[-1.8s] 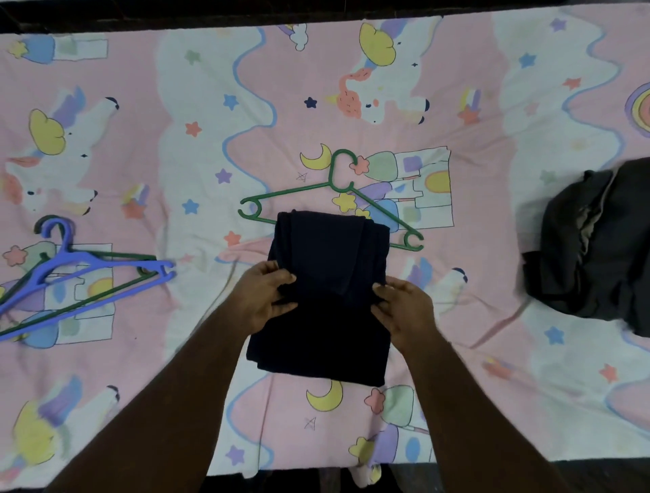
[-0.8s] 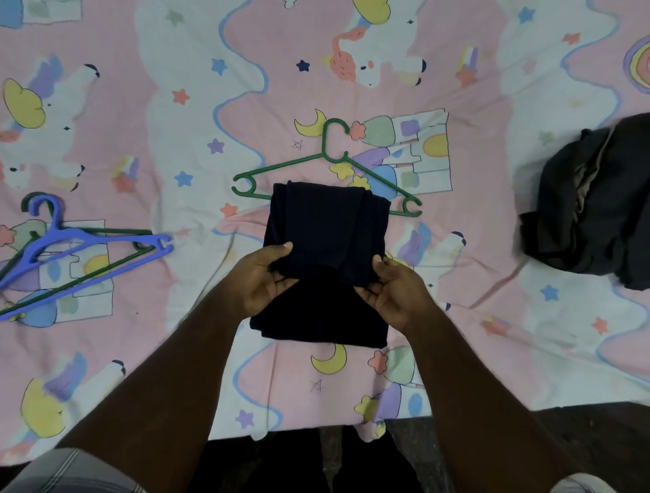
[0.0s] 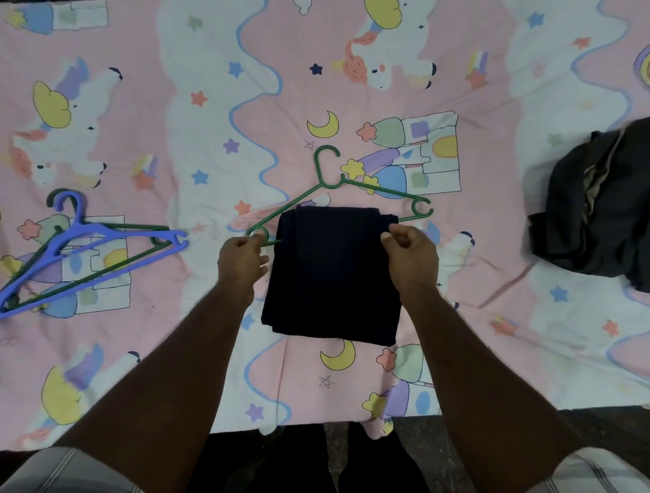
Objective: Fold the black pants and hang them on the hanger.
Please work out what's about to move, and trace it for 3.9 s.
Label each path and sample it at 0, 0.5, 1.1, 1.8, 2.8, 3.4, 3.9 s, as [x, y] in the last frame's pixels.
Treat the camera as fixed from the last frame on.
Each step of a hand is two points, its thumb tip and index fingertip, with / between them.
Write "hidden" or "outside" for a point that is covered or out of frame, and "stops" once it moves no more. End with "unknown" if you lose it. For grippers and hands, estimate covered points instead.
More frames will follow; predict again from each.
dark navy-black pants: [335, 274] [334, 274] [334, 272] [334, 278] [331, 280] [330, 298] [335, 289]
green plastic hanger: [331, 188] [351, 189] [340, 186] [336, 197] [336, 197] [329, 207] [344, 204]
left hand: [261, 232]/[263, 242] [264, 208]/[260, 203] [300, 160]/[317, 170] [318, 237]/[324, 230] [312, 286]/[304, 285] [272, 278]/[272, 281] [258, 234]/[260, 229]
right hand: [386, 232]/[391, 227] [374, 195]/[379, 185] [364, 178]/[364, 173] [352, 262]/[345, 249] [350, 295]/[376, 269] [389, 286]/[394, 271] [398, 231]/[399, 219]

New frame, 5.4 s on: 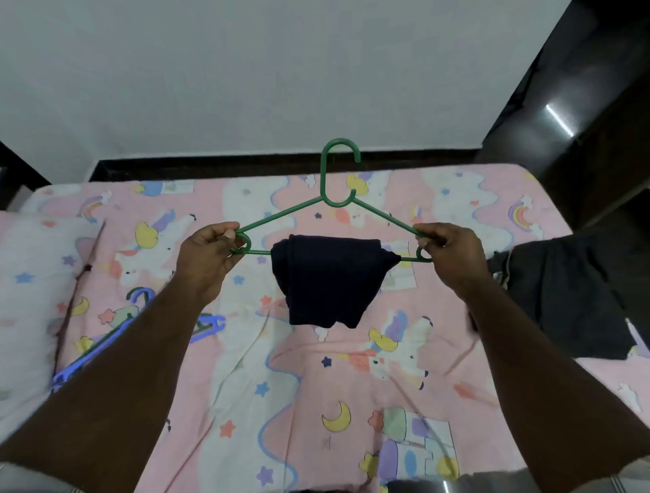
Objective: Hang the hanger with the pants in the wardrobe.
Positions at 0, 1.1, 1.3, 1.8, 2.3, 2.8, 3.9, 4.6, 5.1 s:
dark navy-black pants: [329, 278] [308, 196] [271, 216] hidden hidden hidden hidden hidden hidden
green plastic hanger: [337, 206] outside outside hidden hidden hidden hidden hidden hidden
left hand: [232, 234]/[239, 228] outside unknown
right hand: [424, 240]/[415, 228] outside outside unknown

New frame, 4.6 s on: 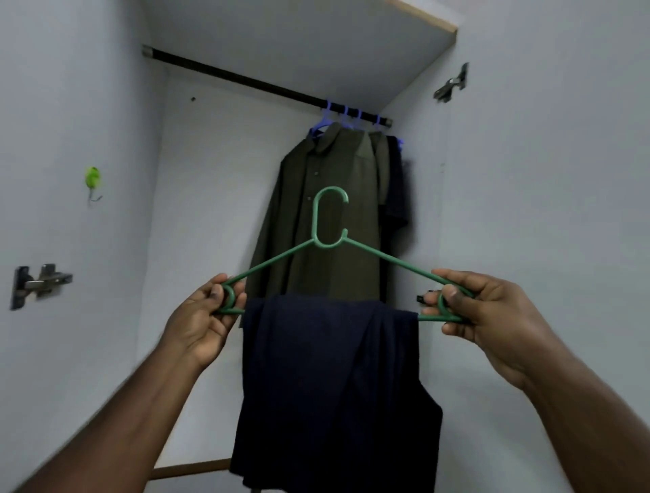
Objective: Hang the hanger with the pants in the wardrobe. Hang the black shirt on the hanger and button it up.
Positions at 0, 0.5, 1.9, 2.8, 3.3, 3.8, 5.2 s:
dark navy-black pants: [333, 394] [269, 324] [286, 210] [306, 185] [307, 185] [293, 193] [281, 194]
green plastic hanger: [328, 247] [263, 221] [274, 163] [292, 132] [291, 129] [283, 141] [278, 156]
left hand: [221, 287]/[231, 278] [191, 253]/[202, 246] [244, 180]/[247, 177] [259, 155]/[266, 158] [255, 152]/[265, 158] [242, 158]/[253, 165] [326, 227]/[317, 203]
right hand: [445, 291]/[431, 275] [354, 248]/[344, 242] [333, 154]/[326, 154] [340, 113]/[332, 112] [341, 108]/[333, 106] [323, 123]/[334, 115] [332, 231]/[336, 198]

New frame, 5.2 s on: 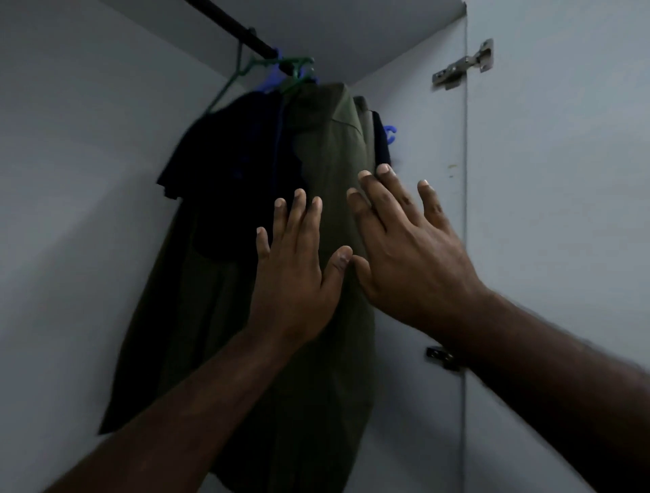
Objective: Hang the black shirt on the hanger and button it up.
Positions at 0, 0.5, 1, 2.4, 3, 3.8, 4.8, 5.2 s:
left hand: [342, 247]/[312, 197] outside/[611, 251] unknown
right hand: [353, 254]/[361, 189] outside unknown

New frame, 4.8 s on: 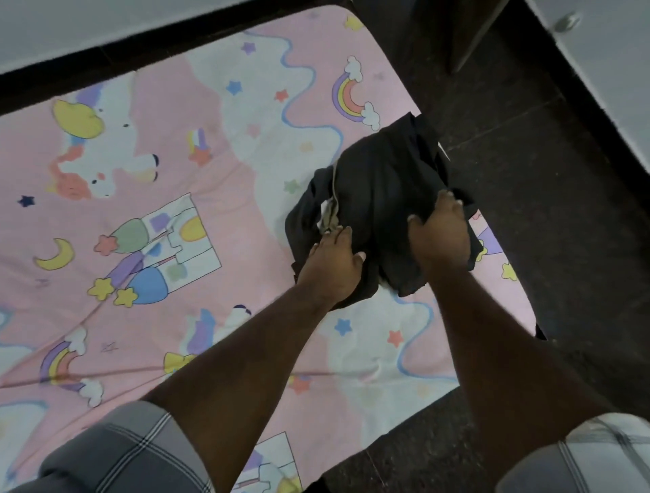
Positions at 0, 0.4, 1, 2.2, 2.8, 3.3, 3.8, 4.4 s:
black collared shirt: [384, 203] [385, 206] [379, 203] [83, 365] [166, 345] outside hidden hidden
left hand: [359, 252]/[346, 228] [370, 222]/[355, 200] [334, 184]/[329, 206] [52, 394]/[49, 354] [154, 302]/[161, 275] outside unknown
right hand: [416, 217]/[449, 194] [428, 189]/[429, 176] [324, 225]/[324, 239] [173, 369]/[180, 367] [226, 366]/[230, 352] [94, 323]/[98, 297] unknown

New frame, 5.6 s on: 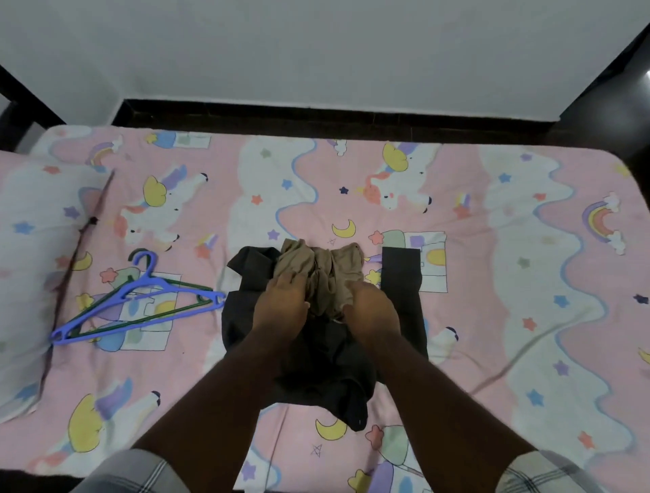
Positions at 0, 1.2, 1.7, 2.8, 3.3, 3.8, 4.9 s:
black collared shirt: [323, 356] [323, 356] [323, 356] [302, 387] [265, 482] outside outside
olive-brown garment: [323, 274] [550, 232] [577, 345] stops
left hand: [306, 302]/[303, 275] [559, 256]/[576, 238] [425, 319]/[424, 290] [270, 382]/[271, 379] [208, 343]/[203, 345] [82, 393]/[99, 401] unknown
right hand: [347, 302]/[348, 287] [589, 273]/[585, 268] [472, 338]/[464, 322] [354, 383]/[354, 390] [383, 347]/[369, 335] [342, 460]/[297, 337] unknown

